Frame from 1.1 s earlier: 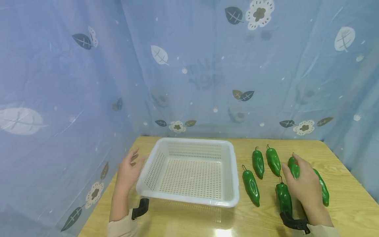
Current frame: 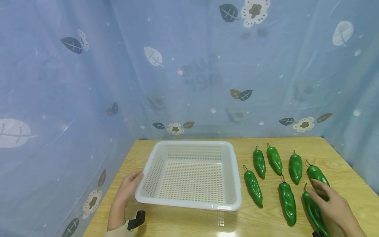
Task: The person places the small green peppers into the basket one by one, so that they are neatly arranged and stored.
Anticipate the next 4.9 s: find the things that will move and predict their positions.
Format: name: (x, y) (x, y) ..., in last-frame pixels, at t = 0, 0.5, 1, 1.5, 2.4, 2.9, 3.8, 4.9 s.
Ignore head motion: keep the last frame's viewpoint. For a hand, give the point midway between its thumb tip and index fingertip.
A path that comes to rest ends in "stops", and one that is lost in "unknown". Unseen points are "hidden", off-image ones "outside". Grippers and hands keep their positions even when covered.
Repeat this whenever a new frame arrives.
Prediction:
small green pepper: (313, 211) (313, 210) (312, 211) (311, 210) (312, 210) (314, 208) (310, 201) (285, 179)
right hand: (313, 185) (305, 189) (303, 191) (302, 193) (302, 195) (306, 190) (305, 181) (278, 160)

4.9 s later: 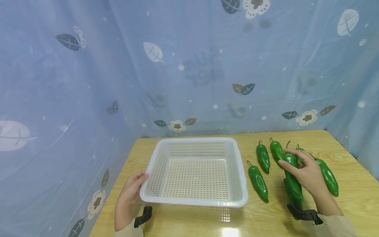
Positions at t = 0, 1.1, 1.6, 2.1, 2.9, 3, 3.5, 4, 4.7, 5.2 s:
small green pepper: (293, 174) (256, 159) (240, 155) (224, 152) (201, 157) (198, 157) (189, 160) (184, 164) (177, 169) (173, 172)
right hand: (284, 155) (246, 144) (229, 141) (215, 139) (192, 145) (190, 146) (181, 150) (177, 155) (170, 162) (167, 164)

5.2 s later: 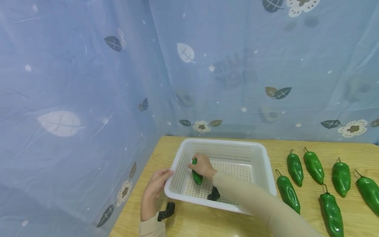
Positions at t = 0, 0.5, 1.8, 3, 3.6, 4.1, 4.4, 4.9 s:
right hand: (191, 163) (190, 165) (188, 165) (206, 148) (221, 138) (243, 132) (261, 131) (288, 143)

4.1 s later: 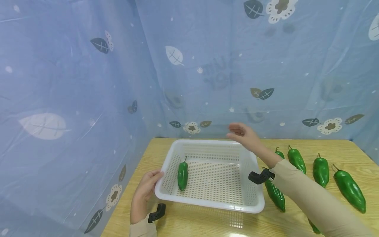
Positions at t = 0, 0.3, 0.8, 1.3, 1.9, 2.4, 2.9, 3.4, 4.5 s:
small green pepper: (314, 226) (314, 226) (314, 226) (314, 226) (314, 226) (314, 226) (314, 226) (309, 203) (309, 204)
right hand: (230, 130) (247, 129) (272, 140) (289, 152) (304, 167) (313, 177) (316, 187) (312, 190) (302, 190)

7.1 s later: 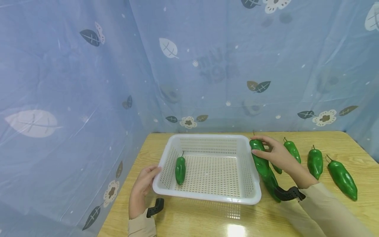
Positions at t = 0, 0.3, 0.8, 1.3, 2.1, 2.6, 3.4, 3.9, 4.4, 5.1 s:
small green pepper: (260, 158) (250, 156) (237, 153) (225, 152) (209, 152) (203, 153) (198, 160) (196, 163) (194, 167) (191, 170)
right hand: (254, 144) (244, 142) (231, 140) (219, 140) (203, 141) (197, 143) (192, 150) (190, 155) (188, 158) (186, 162)

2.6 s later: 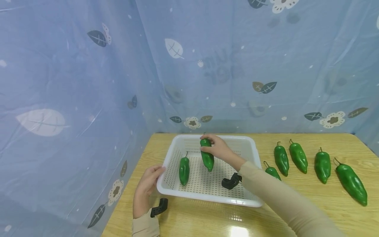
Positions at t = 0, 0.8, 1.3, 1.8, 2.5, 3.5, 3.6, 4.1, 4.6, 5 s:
small green pepper: (207, 154) (202, 160) (200, 164) (198, 167) (195, 170) stops
right hand: (201, 143) (196, 151) (194, 155) (192, 159) (190, 162) (187, 164) (187, 164) (187, 164) (188, 160) (192, 154)

